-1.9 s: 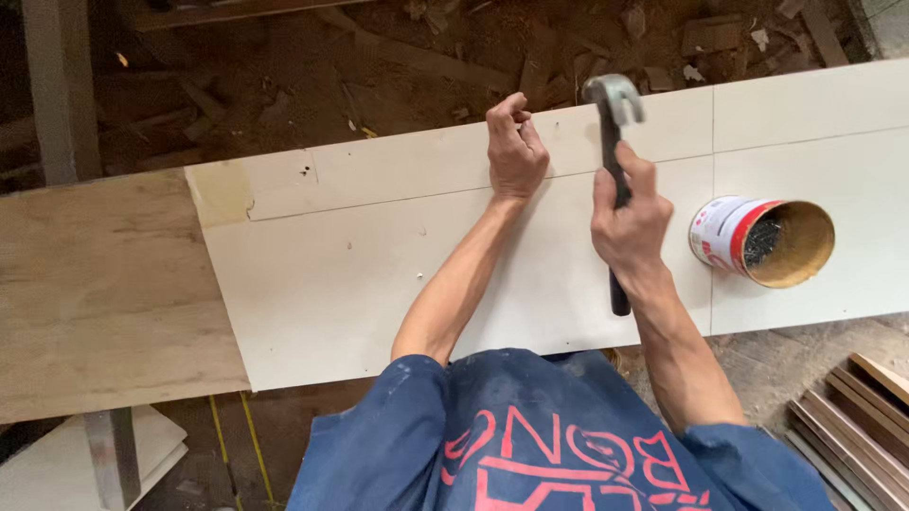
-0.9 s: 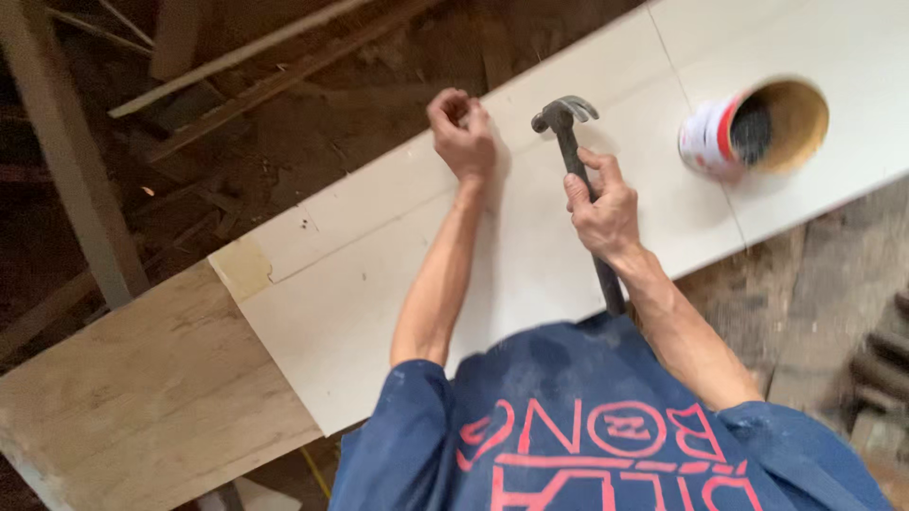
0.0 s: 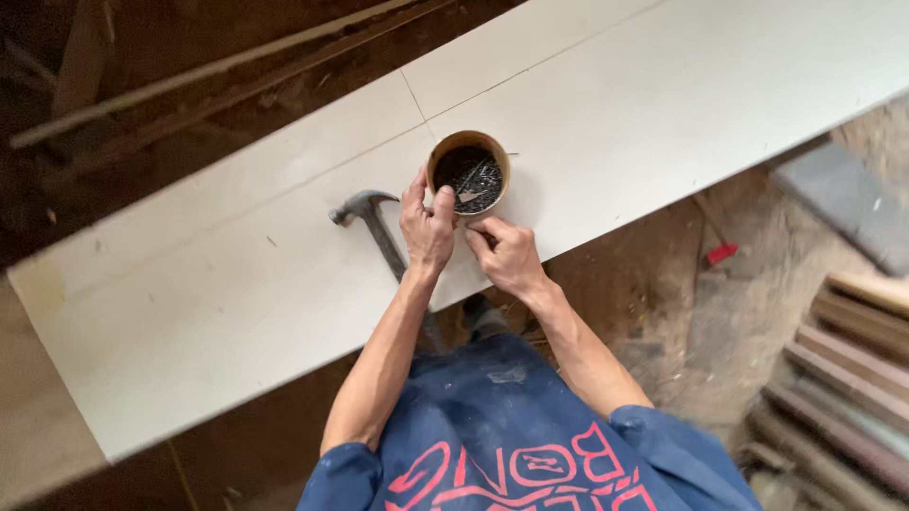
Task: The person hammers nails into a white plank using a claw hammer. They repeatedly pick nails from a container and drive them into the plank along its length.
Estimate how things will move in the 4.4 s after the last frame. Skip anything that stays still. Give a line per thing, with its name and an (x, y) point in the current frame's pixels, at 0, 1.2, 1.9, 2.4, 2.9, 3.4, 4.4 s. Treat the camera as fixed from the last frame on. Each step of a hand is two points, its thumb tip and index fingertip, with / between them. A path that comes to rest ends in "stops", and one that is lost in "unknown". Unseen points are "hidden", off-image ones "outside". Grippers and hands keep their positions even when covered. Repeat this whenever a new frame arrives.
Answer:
claw hammer: (393, 258) (361, 245) (442, 194) (515, 143) (508, 161) (508, 165) (516, 130)
red and white can of nails: (469, 175) (278, 244) stops
thin steel nail: hidden hidden hidden hidden hidden (455, 131) (402, 78)
left hand: (444, 189)/(425, 162) (355, 222)/(336, 216) (447, 171)/(421, 149) (467, 117)/(460, 111) (461, 122)/(458, 122) (455, 133)/(457, 141) (409, 84)/(398, 72)
right hand: (469, 230)/(470, 226) (447, 125)/(455, 133) (452, 141)/(434, 139) (472, 110)/(464, 110) (471, 121)/(464, 123) (470, 129)/(462, 128) (491, 123)/(491, 94)

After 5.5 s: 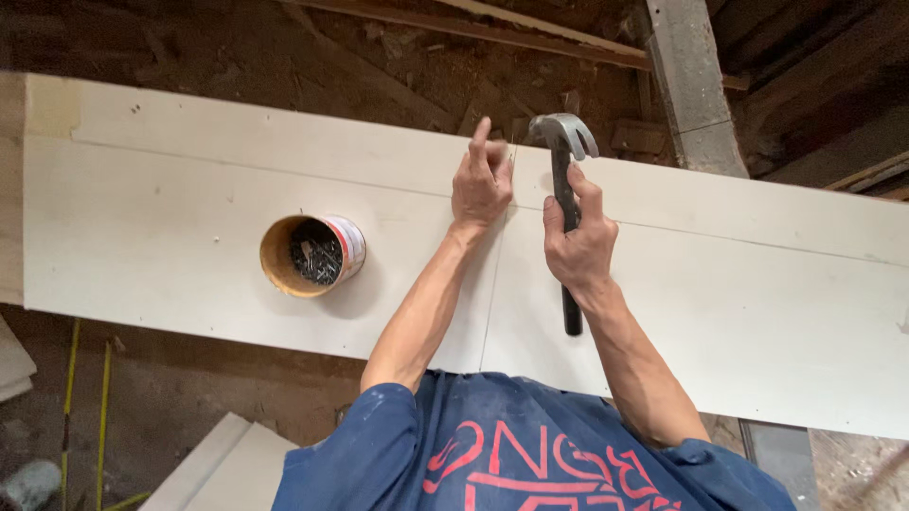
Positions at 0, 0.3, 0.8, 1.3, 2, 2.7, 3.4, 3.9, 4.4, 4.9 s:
claw hammer: (568, 213) (569, 209) (548, 217) (570, 213) (551, 228) (547, 269) (555, 288) stops
red and white can of nails: (313, 254) (313, 254) (313, 254) (313, 254) (313, 254) (312, 222) (476, 262) (485, 283) stops
left hand: (502, 160)/(484, 124) (491, 150)/(482, 119) (491, 153)/(487, 127) (489, 149)/(492, 145) (489, 140)/(493, 126) (317, 239)/(269, 215) (440, 267)/(437, 232) (434, 316)/(421, 299) (644, 310)/(646, 294) (632, 278)/(624, 264)
right hand: (547, 196)/(566, 169) (547, 197)/(564, 168) (536, 203)/(544, 170) (557, 199)/(569, 172) (541, 205)/(550, 178) (532, 253)/(537, 231) (456, 259)/(461, 254) (466, 276)/(469, 271) (660, 268)/(659, 268) (647, 270)/(640, 274)

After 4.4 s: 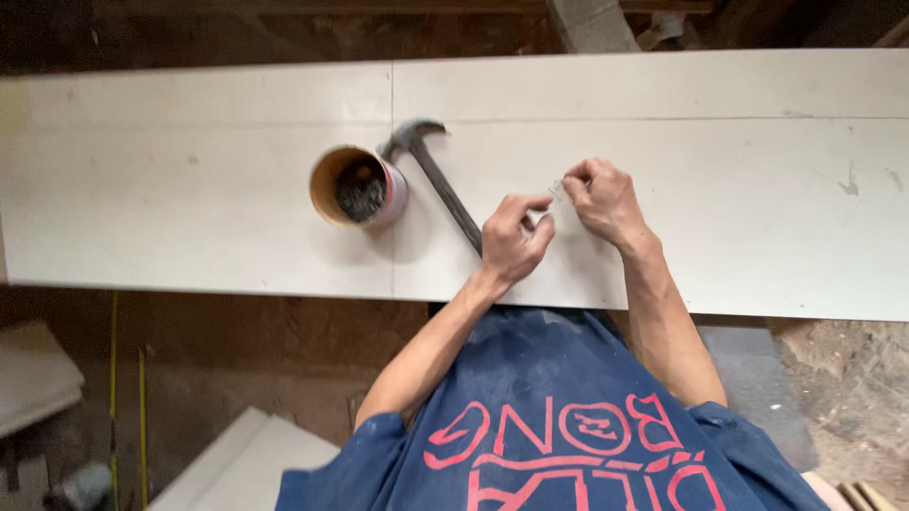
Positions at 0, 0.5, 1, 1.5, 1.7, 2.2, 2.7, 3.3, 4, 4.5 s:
claw hammer: (450, 200) (450, 200) (451, 207) (639, 183) (671, 191) (646, 136) (645, 137) (664, 105) (641, 131) (645, 159)
thin steel nail: hidden (544, 190) (449, 149) (573, 90) (602, 91) (595, 94) (597, 95) hidden hidden hidden
left hand: (545, 216)/(541, 198) (544, 194)/(540, 185) (459, 164)/(446, 151) (571, 92)/(570, 84) (597, 95)/(597, 85) (594, 100)/(590, 71) (594, 99)/(586, 64) (574, 83)/(570, 50) (573, 78)/(574, 57) (556, 92)/(561, 71)
right hand: (567, 178)/(569, 179) (554, 182)/(551, 189) (444, 232)/(458, 218) (616, 213)/(625, 197) (649, 203)/(659, 184) (629, 138)/(646, 111) (633, 138)/(644, 112) (636, 135)/(652, 106) (634, 131)/(647, 103) (629, 152)/(641, 129)

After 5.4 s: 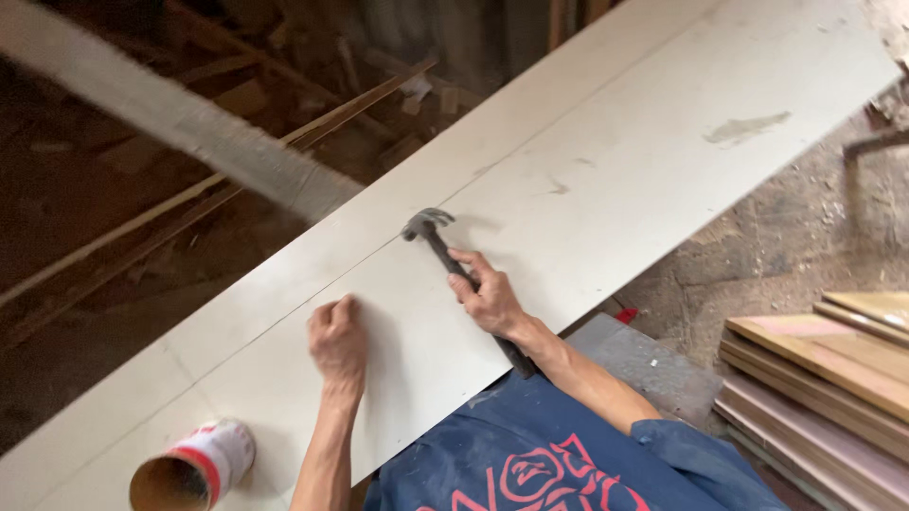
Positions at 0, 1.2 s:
claw hammer: (470, 287) (487, 252)
left hand: (351, 306)/(350, 301) (344, 288)/(342, 288)
right hand: (452, 278)/(451, 252) (470, 246)/(469, 216)

